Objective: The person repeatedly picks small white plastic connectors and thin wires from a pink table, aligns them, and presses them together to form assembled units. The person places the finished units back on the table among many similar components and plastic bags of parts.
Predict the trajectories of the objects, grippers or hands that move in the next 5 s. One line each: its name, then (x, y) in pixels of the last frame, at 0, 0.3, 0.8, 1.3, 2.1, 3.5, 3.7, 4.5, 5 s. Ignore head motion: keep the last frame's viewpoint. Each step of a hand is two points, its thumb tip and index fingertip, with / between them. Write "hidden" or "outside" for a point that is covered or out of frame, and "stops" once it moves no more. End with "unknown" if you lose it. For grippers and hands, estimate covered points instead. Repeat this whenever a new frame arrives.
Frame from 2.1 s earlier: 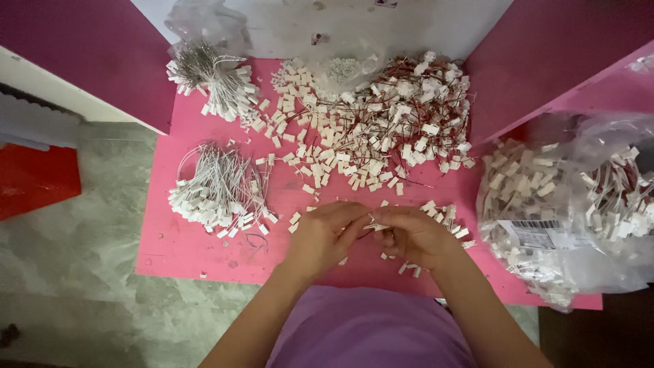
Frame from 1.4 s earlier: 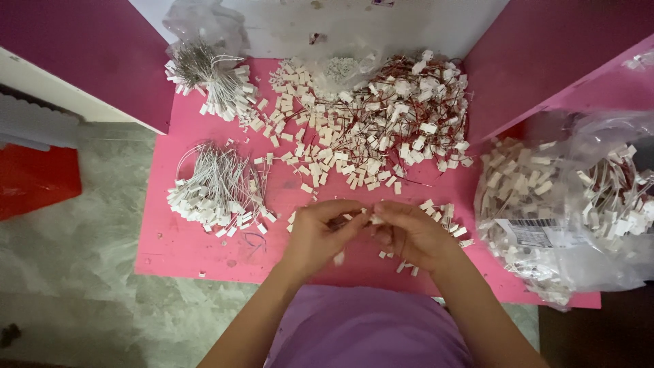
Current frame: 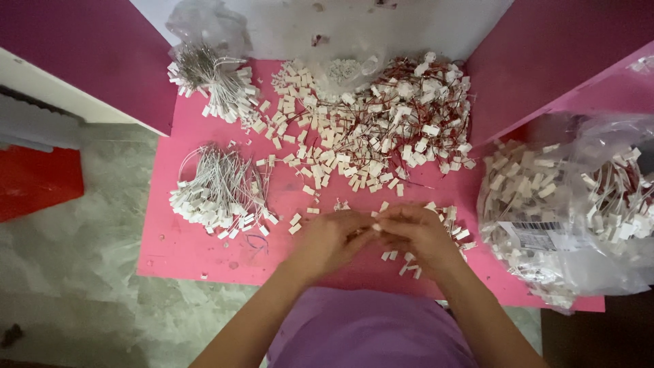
assembled white connector with wires: (376, 226) (440, 229) hidden hidden hidden hidden hidden hidden hidden
red and black wire with white plug: hidden hidden (368, 189) (362, 215) (365, 222) (308, 233) (322, 226) (340, 221) (333, 238)
white rectangular connector housing: hidden hidden hidden hidden hidden (346, 197) (351, 199) (362, 201) (361, 204)
left hand: (373, 235)/(374, 219) (356, 169)/(353, 166) (371, 178)/(372, 179) (376, 195)/(380, 191) (372, 211)/(380, 217) (320, 214)/(323, 222) (330, 212)/(329, 222) (339, 216)/(340, 227) (335, 214)/(339, 225)
right hand: (384, 221)/(378, 220) (440, 223)/(437, 229) (383, 202)/(385, 193) (371, 216)/(363, 211) (390, 194)/(381, 197) (343, 207)/(348, 205) (361, 204)/(354, 200) (366, 206)/(361, 195) (367, 207)/(362, 194)

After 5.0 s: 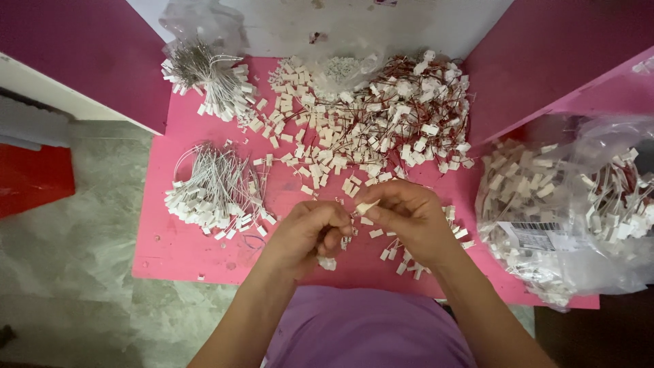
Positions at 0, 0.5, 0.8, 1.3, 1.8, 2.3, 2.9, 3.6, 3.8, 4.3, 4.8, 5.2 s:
red and black wire with white plug: (337, 241) (339, 240) (331, 243) (365, 206) (380, 215) (377, 229) (373, 236) (365, 245) (355, 246) (356, 217) (352, 223) (349, 227)
white rectangular connector housing: (366, 208) (366, 204) (364, 209) (396, 188) (409, 197) (398, 210) (390, 215) (375, 220) (371, 217) (370, 209) stops
left hand: (339, 217)/(343, 228) (351, 216)/(357, 227) (346, 214)/(348, 226) (335, 200)/(339, 200) (339, 223)/(337, 219) (335, 224)/(331, 218) (331, 217)/(327, 209) (365, 222)/(367, 201) stops
right hand: (372, 210)/(367, 198) (369, 208)/(364, 199) (370, 213)/(364, 203) (396, 196)/(393, 180) (417, 198)/(408, 190) (404, 199)/(396, 202) (392, 203)/(388, 210) (378, 214)/(369, 214) (376, 213)/(369, 215) (382, 203)/(375, 198) (383, 196)/(379, 198) (380, 203)/(373, 203)

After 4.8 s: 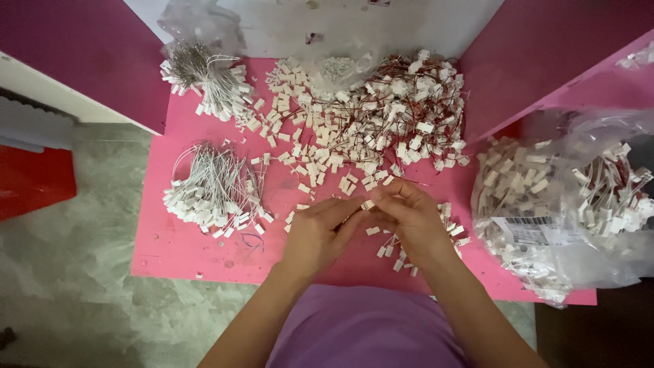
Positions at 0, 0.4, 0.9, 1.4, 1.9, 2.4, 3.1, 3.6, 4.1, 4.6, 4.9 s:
red and black wire with white plug: (349, 220) (346, 224) (343, 229) (352, 247) (352, 249) (340, 255) (347, 259) (364, 271) (375, 268) (374, 232) (377, 234)
white rectangular connector housing: (368, 205) (367, 208) (362, 217) (361, 225) (352, 226) (338, 234) (341, 242) (362, 250) (369, 244) (384, 206) (385, 209)
white wire with white plug: hidden hidden hidden (255, 211) (256, 208) (313, 200) (310, 192) (325, 192) (330, 209) (348, 188) (340, 208)
left hand: (362, 215)/(361, 199) (363, 215)/(362, 199) (325, 219)/(325, 210) (255, 220)/(253, 228) (260, 214)/(262, 221) (300, 209)/(311, 209) (312, 195)/(319, 196) (302, 182)/(317, 174) (325, 183)/(332, 186) (347, 198)/(345, 194) (339, 197)/(343, 198)
right hand: (380, 193)/(376, 195) (377, 199)/(371, 199) (365, 208)/(360, 215) (358, 205)/(356, 222) (344, 204)/(339, 219) (326, 216)/(322, 218) (335, 227)/(327, 217) (345, 230)/(336, 226) (348, 231)/(336, 226) (374, 179)/(367, 182) (376, 183)/(368, 184)

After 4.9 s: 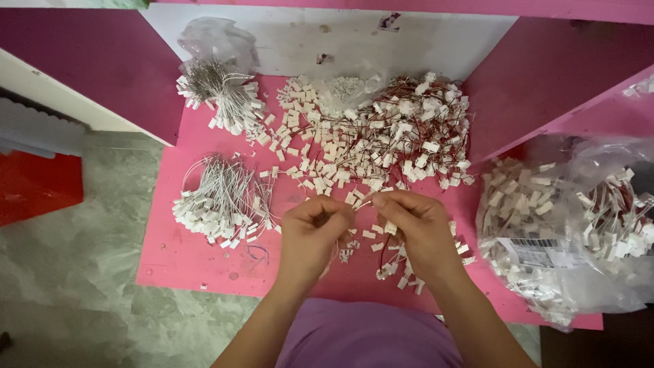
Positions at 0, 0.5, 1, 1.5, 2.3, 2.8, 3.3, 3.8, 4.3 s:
red and black wire with white plug: (382, 252) (384, 252) (380, 253) (374, 254) (363, 242) (362, 241) hidden hidden hidden
white rectangular connector housing: (390, 228) (388, 231) (385, 234) (384, 233) (378, 220) (375, 222) (361, 225) (366, 218) (376, 212)
white wire with white plug: (346, 225) (337, 253) (363, 212) (360, 216) (366, 231) (366, 231) (350, 247) (333, 263) (348, 228)
left hand: (346, 214)/(350, 216) (354, 220)/(360, 220) (355, 217)/(354, 221) (358, 220)/(358, 223) (362, 241)/(357, 245) (358, 236)/(357, 240) (357, 229)/(354, 239) (356, 227)/(359, 230) (349, 211)/(350, 222)
right hand: (382, 202)/(373, 202) (377, 204)/(371, 205) (374, 209)/(370, 209) (374, 207)/(367, 207) (379, 197)/(371, 210) (377, 198)/(369, 207) (365, 211)/(357, 198) (374, 205)/(365, 197) (379, 201)/(371, 201)

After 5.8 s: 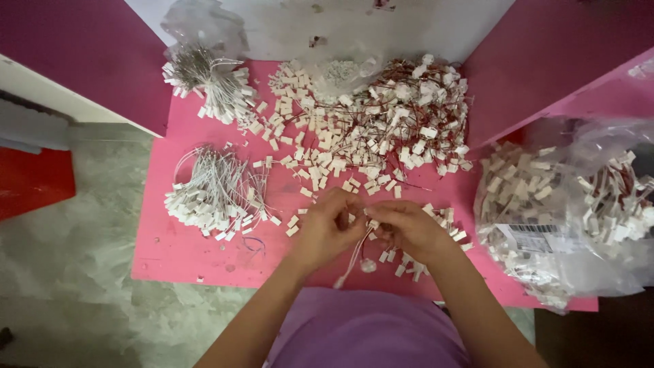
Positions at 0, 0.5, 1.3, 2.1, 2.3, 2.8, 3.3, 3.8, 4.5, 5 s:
red and black wire with white plug: (364, 248) (349, 215) hidden hidden hidden hidden hidden hidden hidden hidden
white rectangular connector housing: (373, 223) (369, 208) (371, 208) (462, 219) hidden hidden hidden hidden hidden hidden
white wire with white plug: (354, 257) (349, 211) hidden hidden hidden hidden hidden hidden hidden hidden
red and black wire with white plug: hidden hidden hidden hidden hidden (352, 197) (357, 216) (361, 236) (325, 232) (311, 240)
left hand: (361, 220)/(359, 205) (362, 214)/(365, 199) (363, 217)/(365, 203) (347, 167)/(344, 159) (352, 174)/(344, 157) (363, 196)/(358, 179) (359, 189)/(367, 189) (374, 215)/(380, 218) (343, 208)/(350, 213) (327, 215)/(334, 224)
right hand: (374, 211)/(365, 218) (378, 196)/(366, 201) (380, 199)/(373, 202) (445, 214)/(454, 212) (426, 203)/(431, 199) (376, 194)/(363, 195) (360, 225)/(355, 234) (389, 190)/(381, 194) (380, 187)/(378, 190) (348, 215)/(351, 211)

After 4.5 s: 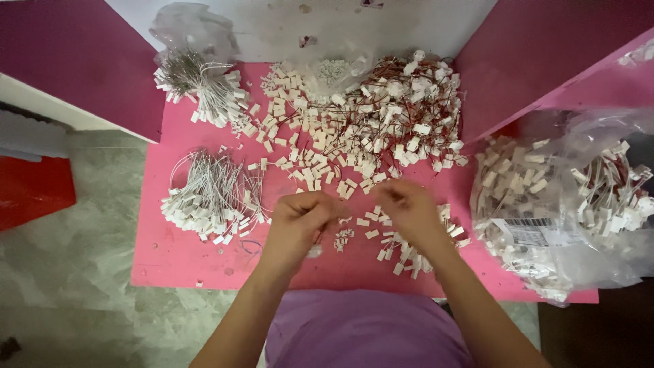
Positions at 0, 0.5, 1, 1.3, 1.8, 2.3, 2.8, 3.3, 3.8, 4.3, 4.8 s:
red and black wire with white plug: (320, 235) (307, 243) (305, 247) (331, 230) (340, 234) (346, 228) (344, 224) (335, 226) (341, 216) (341, 216) (367, 240)
white rectangular connector housing: hidden hidden (341, 203) (355, 203) (374, 222) (360, 211) (357, 214) (347, 213) (351, 207) (368, 204) (382, 221)
left hand: (337, 210)/(344, 215) (321, 218)/(329, 226) (322, 223)/(326, 233) (335, 230)/(340, 237) (341, 233)/(346, 241) (343, 234)/(338, 247) (340, 229)/(339, 242) (341, 221)/(345, 233) (340, 217)/(343, 227) (321, 203)/(330, 209) (336, 229)/(327, 226)
right hand: (374, 188)/(372, 191) (345, 217)/(347, 212) (340, 211)/(344, 206) (365, 203)/(346, 189) (370, 213)/(363, 209) (373, 210)/(353, 200) (369, 211)/(355, 201) (354, 210)/(344, 202) (358, 207)/(348, 196) (377, 200)/(364, 192) (386, 212)/(381, 217)

